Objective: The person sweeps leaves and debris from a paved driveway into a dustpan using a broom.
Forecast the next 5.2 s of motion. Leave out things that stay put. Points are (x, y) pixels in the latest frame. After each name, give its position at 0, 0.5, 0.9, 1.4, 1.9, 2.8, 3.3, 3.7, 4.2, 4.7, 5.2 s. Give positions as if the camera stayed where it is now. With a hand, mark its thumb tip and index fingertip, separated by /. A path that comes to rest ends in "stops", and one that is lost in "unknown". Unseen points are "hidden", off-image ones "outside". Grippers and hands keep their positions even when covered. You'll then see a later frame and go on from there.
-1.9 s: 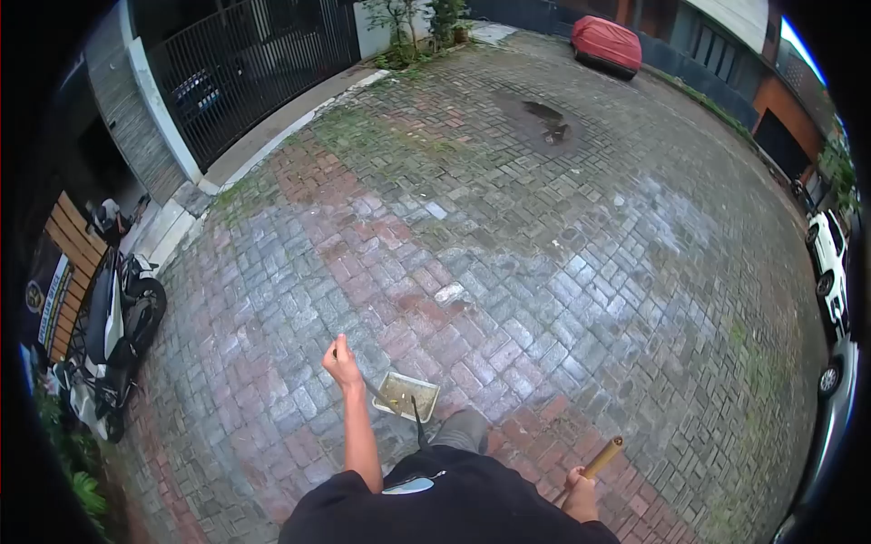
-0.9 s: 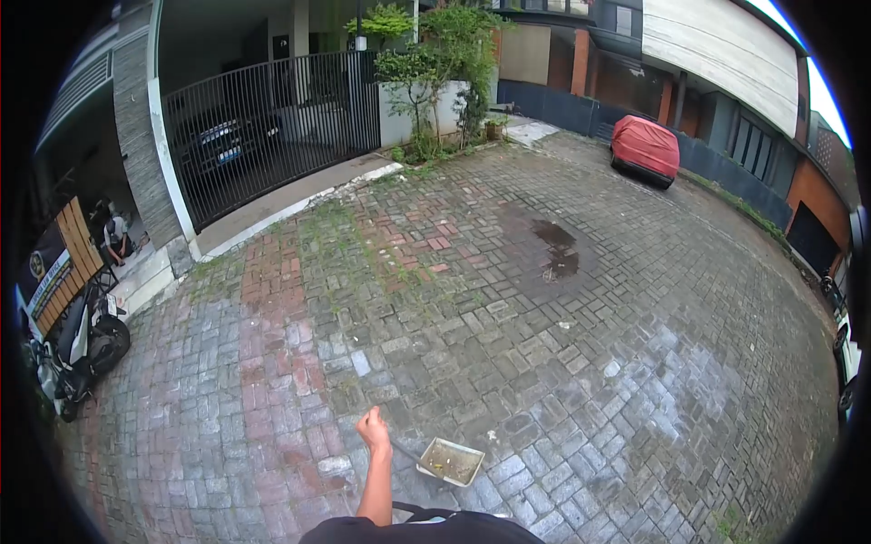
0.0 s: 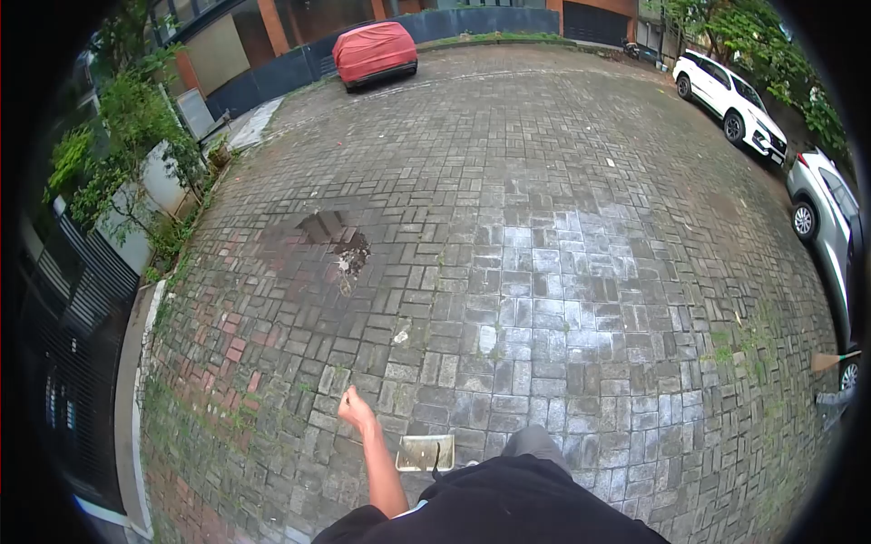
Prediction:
stick broom with bamboo handle: (830, 360) (582, 321) (558, 202) (526, 152) (506, 124) (458, 72) (451, 45) (464, 80) (472, 68) (478, 59) (461, 52)
long-handled white dustpan: (425, 453) (443, 258) (450, 196) (437, 140) (434, 105) (419, 88) (416, 72) (420, 66) (430, 56) (441, 50) (443, 47)
left hand: (349, 389)/(356, 402) (361, 284)/(370, 289) (402, 182)/(408, 187) (403, 136)/(409, 138) (408, 103)/(412, 104) (395, 86)/(398, 86) (401, 69)/(401, 70) (406, 64)/(408, 65) (422, 55)/(424, 56) (430, 48)/(432, 49) (435, 47)/(437, 47)
right hand: (578, 455)/(578, 458) (577, 316)/(576, 319) (566, 201)/(562, 204) (534, 173)/(536, 177) (508, 120)/(507, 123) (461, 78)/(463, 79) (451, 49)/(452, 51) (468, 80)/(467, 81) (470, 71)/(469, 71) (480, 61)/(481, 62) (464, 52)/(466, 53)

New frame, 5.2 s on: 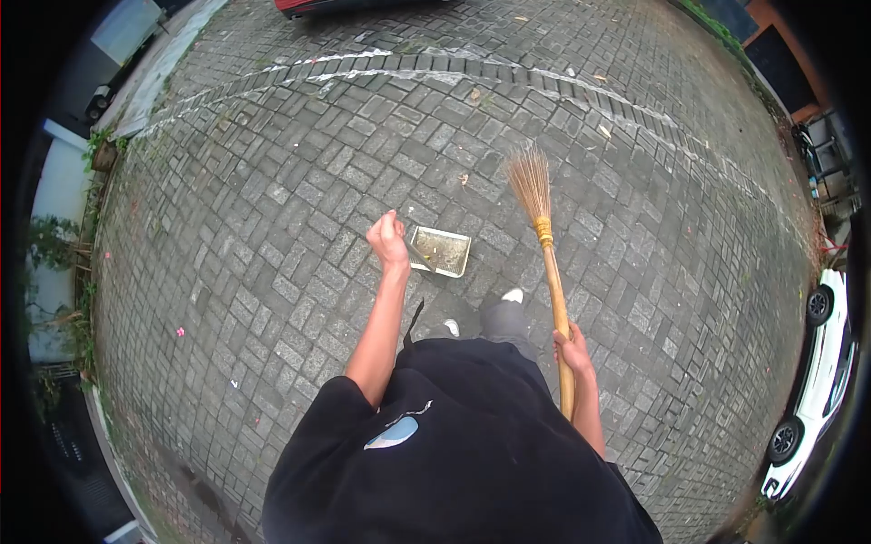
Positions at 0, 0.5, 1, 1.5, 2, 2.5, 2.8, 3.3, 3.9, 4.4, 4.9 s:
stick broom with bamboo handle: (554, 279) (539, 126) (555, 126) (557, 82) (538, 39) (548, 31) (533, 33) (534, 15) (583, 5) outside outside
long-handled white dustpan: (440, 252) (493, 129) (497, 105) (507, 64) (507, 21) (505, 9) (504, 9) outside outside outside outside
left hand: (388, 210)/(394, 231) (457, 112)/(462, 128) (471, 108)/(470, 119) (470, 48)/(470, 61) (477, 11)/(482, 21) (486, 5)/(489, 11) (490, 7)/(492, 12) outside outside outside outside
right hand: (554, 333)/(562, 321) (539, 148)/(547, 141) (575, 132)/(569, 136) (570, 100)/(571, 100) (541, 48)/(546, 47) (565, 31)/(560, 37) (541, 35)/(538, 39) (548, 13)/(545, 21) (585, 7)/(586, 12) outside outside

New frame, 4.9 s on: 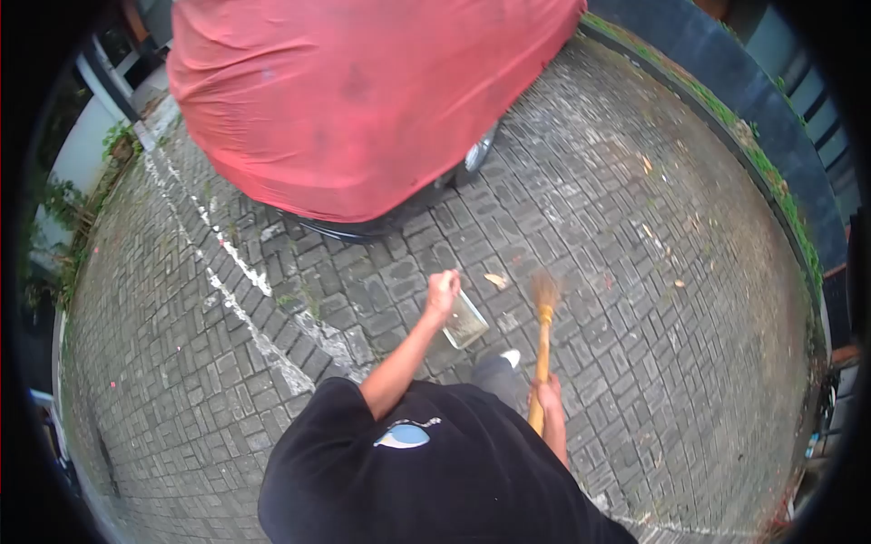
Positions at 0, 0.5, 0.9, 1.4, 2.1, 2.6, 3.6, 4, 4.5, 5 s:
stick broom with bamboo handle: (543, 351) (567, 279) (588, 279) (591, 284) (655, 281) (668, 279) (647, 237) (660, 206) (653, 195) (692, 187)
long-handled white dustpan: (463, 321) (544, 263) (549, 258) (549, 244) (657, 220) (666, 216) (652, 194) (644, 167) (644, 157) (663, 160)
broad cream dry leaf: (497, 280) (497, 280) (553, 261) (553, 248) (658, 223) (666, 218) (651, 182) (645, 168) (646, 159) (664, 162)
reddish dry leaf: (607, 283) (607, 283) (607, 283) (607, 283) (613, 280) (587, 263) (574, 239) (568, 229) hidden hidden
left hand: (452, 270)/(454, 291) (499, 240)/(502, 261) (502, 232)/(504, 249) (507, 221)/(509, 236) (641, 199)/(635, 207) (660, 198)/(653, 205) (650, 182)/(641, 190) (624, 132)/(623, 143) (624, 124)/(626, 135) (638, 119)/(641, 129)
right hand: (534, 380)/(542, 372) (566, 290)/(563, 289) (604, 302)/(598, 298) (609, 297)/(600, 301) (656, 287)/(653, 288) (668, 284)/(665, 291) (652, 246)/(646, 251) (659, 212)/(661, 220) (659, 199)/(653, 203) (695, 193)/(693, 199)

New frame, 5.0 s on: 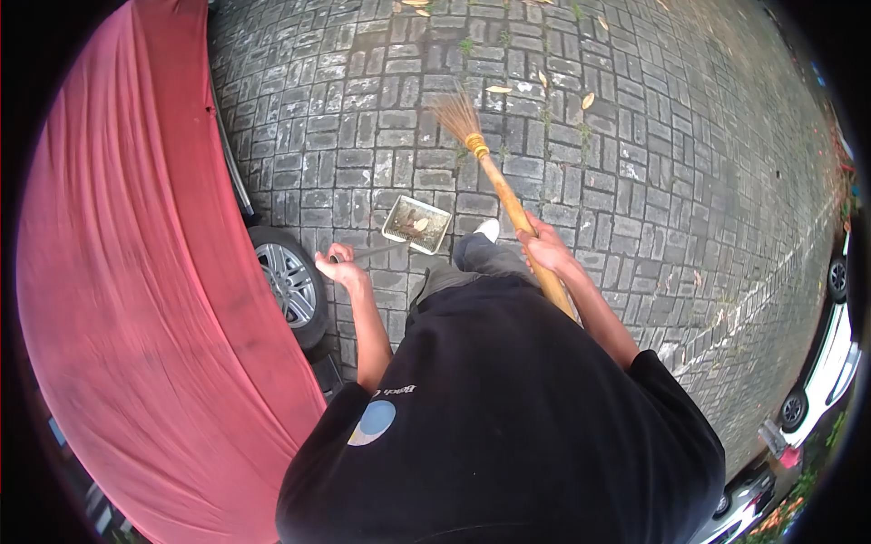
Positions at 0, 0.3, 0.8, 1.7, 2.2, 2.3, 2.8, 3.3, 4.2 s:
stick broom with bamboo handle: (505, 194) (453, 194) (393, 245) (532, 102) (557, 69) (557, 66) (555, 62) (573, 50) (638, 73)
long-handled white dustpan: (415, 224) (404, 228) (342, 289) (419, 92) (499, 14) (497, 13) (478, 4) outside (574, 12)
broad cream dry leaf: (421, 224) (408, 223) (344, 287) (423, 99) (503, 19) (501, 17) (480, 8) hidden hidden
left hand: (316, 255)/(339, 264) (295, 311)/(313, 312) (286, 348)/(301, 348) (320, 113)/(337, 125) outside/(441, 5) outside/(442, 4) outside/(444, 5) outside outside
right hand: (519, 233)/(524, 211) (476, 219)/(475, 201) (402, 257)/(401, 252) (529, 117)/(540, 114) (557, 75)/(555, 79) (562, 77)/(557, 80) (552, 71)/(556, 72) (592, 62)/(590, 69) (658, 85)/(647, 87)

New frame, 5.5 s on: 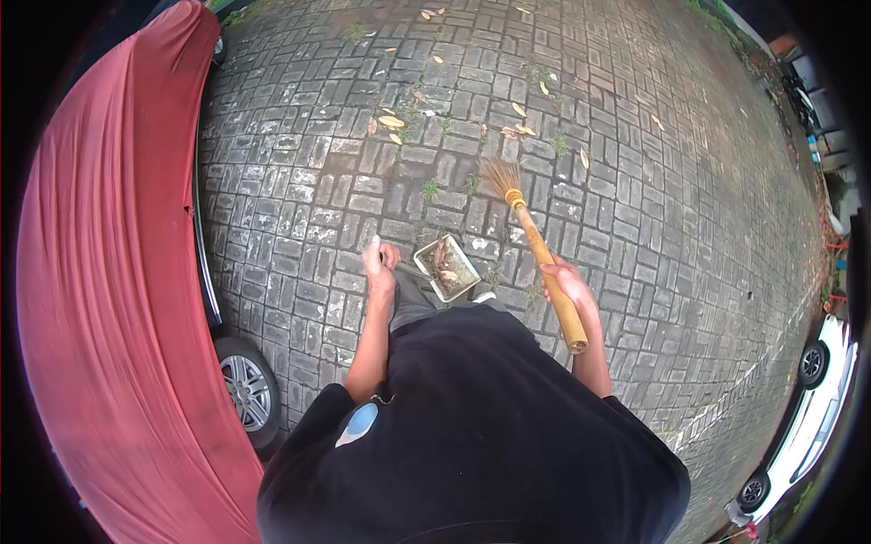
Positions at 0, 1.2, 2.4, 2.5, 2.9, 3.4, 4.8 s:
stick broom with bamboo handle: (538, 245) (372, 196) (299, 193) (286, 192) (280, 152) (330, 113) (309, 56)
long-handled white dustpan: (446, 268) (291, 131) (243, 148) (238, 142) (227, 128) (258, 93) (260, 49)
left hand: (372, 237)/(386, 266) (249, 123)/(247, 136) (234, 122)/(231, 134) (230, 114)/(229, 128) (218, 118)/(222, 132) (231, 86)/(230, 98) (254, 51)/(253, 62)
right hand: (544, 266)/(544, 255) (371, 195)/(368, 200) (294, 206)/(299, 206) (284, 204)/(288, 204) (262, 169)/(287, 169) (318, 124)/(325, 125) (305, 57)/(315, 62)

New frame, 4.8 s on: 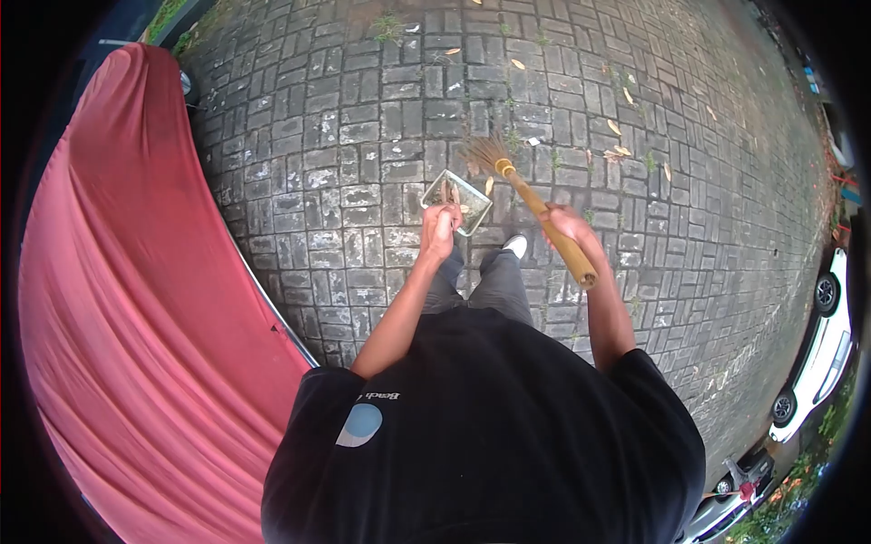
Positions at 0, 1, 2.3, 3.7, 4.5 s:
stick broom with bamboo handle: (532, 201) (511, 263) (532, 250) (521, 178) (538, 168)
long-handled white dustpan: (456, 201) (459, 225) (442, 220) (454, 165) (510, 127)
large yellow-orange leaf: hidden hidden (433, 211) (448, 155) (506, 118)
left hand: (451, 209)/(452, 228) (447, 211)/(444, 230) (371, 191)/(380, 211) (366, 136)/(378, 150) (427, 76)/(436, 94)
right hand: (541, 215)/(539, 208) (522, 281)/(519, 273) (532, 273)/(543, 258) (517, 193)/(516, 188) (545, 179)/(540, 179)

